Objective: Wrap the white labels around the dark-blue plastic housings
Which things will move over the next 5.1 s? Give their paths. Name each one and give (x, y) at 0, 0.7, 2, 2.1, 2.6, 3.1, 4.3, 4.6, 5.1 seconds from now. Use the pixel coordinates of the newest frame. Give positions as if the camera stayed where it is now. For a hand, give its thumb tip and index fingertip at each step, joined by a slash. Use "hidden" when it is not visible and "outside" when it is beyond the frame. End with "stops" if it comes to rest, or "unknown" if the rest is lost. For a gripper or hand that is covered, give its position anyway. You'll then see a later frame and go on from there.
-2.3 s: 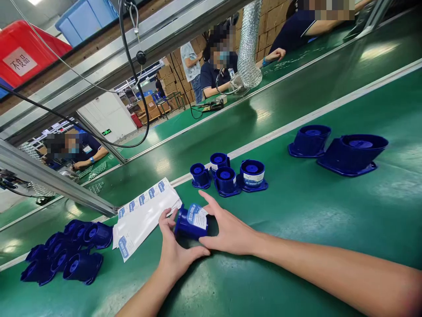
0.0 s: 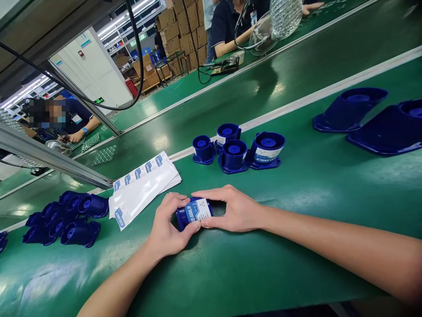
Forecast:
dark-blue plastic housing: (194, 213) (195, 215) (195, 214) (194, 215) (193, 215) (194, 217) (189, 205) (188, 207) (190, 210)
white and blue label: (198, 210) (199, 212) (200, 213) (200, 213) (201, 215) (202, 218) (196, 207) (197, 210) (199, 215)
left hand: (201, 222)/(190, 209) (202, 224)/(190, 211) (203, 224)/(191, 211) (203, 224)/(191, 211) (197, 211)/(191, 212) (197, 207)/(192, 207) (194, 215)/(185, 199) (185, 214)/(190, 204) (184, 217)/(197, 208)
right hand: (201, 225)/(189, 196) (202, 226)/(189, 197) (204, 227)/(191, 198) (203, 226)/(190, 197) (203, 225)/(191, 200) (198, 207)/(196, 205) (207, 211)/(199, 198) (204, 212)/(194, 201) (205, 205)/(206, 212)

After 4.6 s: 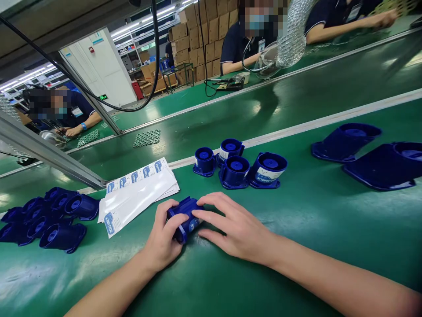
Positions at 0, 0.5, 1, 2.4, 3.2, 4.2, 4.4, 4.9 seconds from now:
dark-blue plastic housing: (185, 219) (186, 223) (185, 222) (185, 216) (180, 210) (187, 220) stops
left hand: (180, 226)/(187, 217) (179, 229)/(195, 222) (190, 228)/(191, 216) (186, 229)/(180, 205) (186, 221)/(175, 201) (191, 232)/(185, 211) (191, 231)/(185, 212) (194, 231)/(186, 215)
right hand: (202, 228)/(192, 215) (203, 220)/(203, 227) (201, 220)/(199, 225) (209, 235)/(203, 239) (203, 241)/(192, 238) (192, 231)/(187, 205) (193, 232)/(188, 204) (195, 235)/(189, 208)

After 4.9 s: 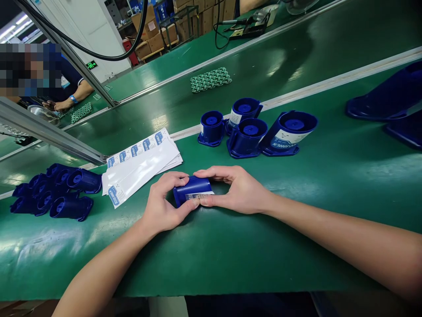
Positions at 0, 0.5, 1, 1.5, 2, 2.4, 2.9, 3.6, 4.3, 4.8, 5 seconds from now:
dark-blue plastic housing: (193, 191) (193, 192) (195, 193) (196, 194) (196, 196) (197, 198) (197, 198) (198, 202) stops
white and blue label: (200, 195) (199, 196) (201, 196) (202, 197) (203, 195) (206, 203) (204, 201) (203, 207) (203, 211) (201, 207) (201, 206)
left hand: (198, 200)/(190, 185) (200, 202)/(190, 187) (202, 213)/(194, 183) (200, 205)/(197, 187) (204, 203)/(197, 195) (204, 195)/(196, 187) (198, 184)/(197, 178) (191, 181)/(192, 177) (185, 188)/(190, 178) stops
right hand: (200, 204)/(193, 178) (200, 203)/(194, 180) (196, 204)/(198, 184) (197, 204)/(201, 186) (204, 205)/(205, 193) (200, 194)/(202, 185) (197, 182)/(203, 187) (197, 200)/(205, 190) (202, 212)/(200, 196) (194, 221)/(185, 187) (197, 212)/(188, 197)

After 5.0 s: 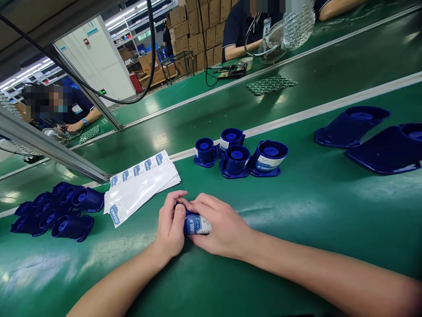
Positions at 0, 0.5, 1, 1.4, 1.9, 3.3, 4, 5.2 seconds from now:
dark-blue plastic housing: (195, 223) (197, 220) (198, 224) (195, 227) (201, 215) (192, 220) (192, 216) (189, 212)
white and blue label: (198, 225) (199, 221) (203, 229) (199, 236) (199, 226) (187, 229) (189, 224) (187, 218)
left hand: (181, 204)/(187, 195) (183, 205)/(189, 196) (187, 206)/(189, 196) (185, 221)/(185, 204) (173, 211)/(181, 191) (198, 225)/(186, 199) (210, 243)/(176, 191) (200, 221)/(172, 189)
right hand: (195, 231)/(186, 215) (186, 226)/(185, 215) (196, 218)/(196, 211) (206, 217)/(194, 212) (208, 216)/(187, 197) (196, 225)/(192, 187) (199, 213)/(186, 188) (199, 241)/(190, 189)

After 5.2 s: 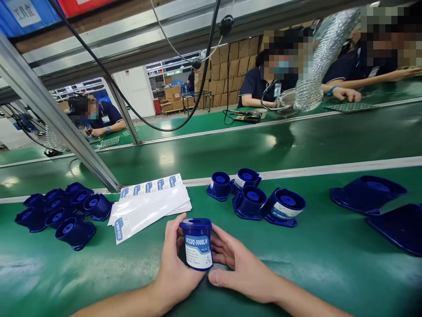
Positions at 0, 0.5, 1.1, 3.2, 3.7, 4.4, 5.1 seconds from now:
dark-blue plastic housing: (197, 244) (197, 247) (206, 238) hidden (249, 232) stops
dark-blue plastic housing: (367, 195) (367, 195) (367, 195) (367, 195) (367, 195) (353, 188) (350, 176)
white and blue label: (198, 251) (198, 249) (202, 228) hidden hidden hidden hidden
white and blue label: hidden hidden hidden hidden (306, 157) (385, 150) (362, 131)
left hand: (212, 258)/(185, 215) (213, 262)/(188, 217) (202, 243)/(188, 211) unknown
right hand: (210, 282)/(201, 219) (209, 289)/(193, 227) (207, 267)/(212, 206) unknown

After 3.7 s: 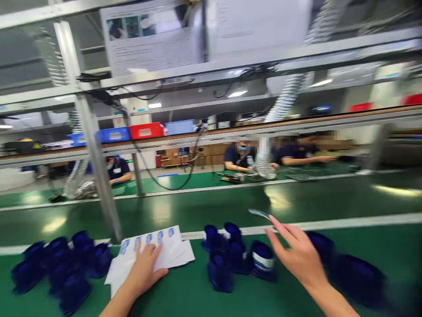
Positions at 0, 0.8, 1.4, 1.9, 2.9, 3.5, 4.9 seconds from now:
dark-blue plastic housing: (320, 247) (306, 243) (284, 228) (192, 257) (202, 256) (202, 256) (213, 314)
white and blue label: (260, 214) (309, 213) (280, 200) (180, 294) (199, 271) (203, 282) (214, 243)
left hand: (165, 269)/(163, 245) (161, 274)/(167, 249) (181, 277)/(181, 260) (193, 277)/(188, 263) (189, 276)/(184, 270) (191, 283)/(190, 282) outside/(190, 305)
right hand: (268, 228)/(264, 213) (300, 235)/(312, 217) (276, 230)/(284, 210) outside/(194, 293) (218, 279)/(206, 274) (213, 276)/(214, 282) (225, 293)/(219, 251)

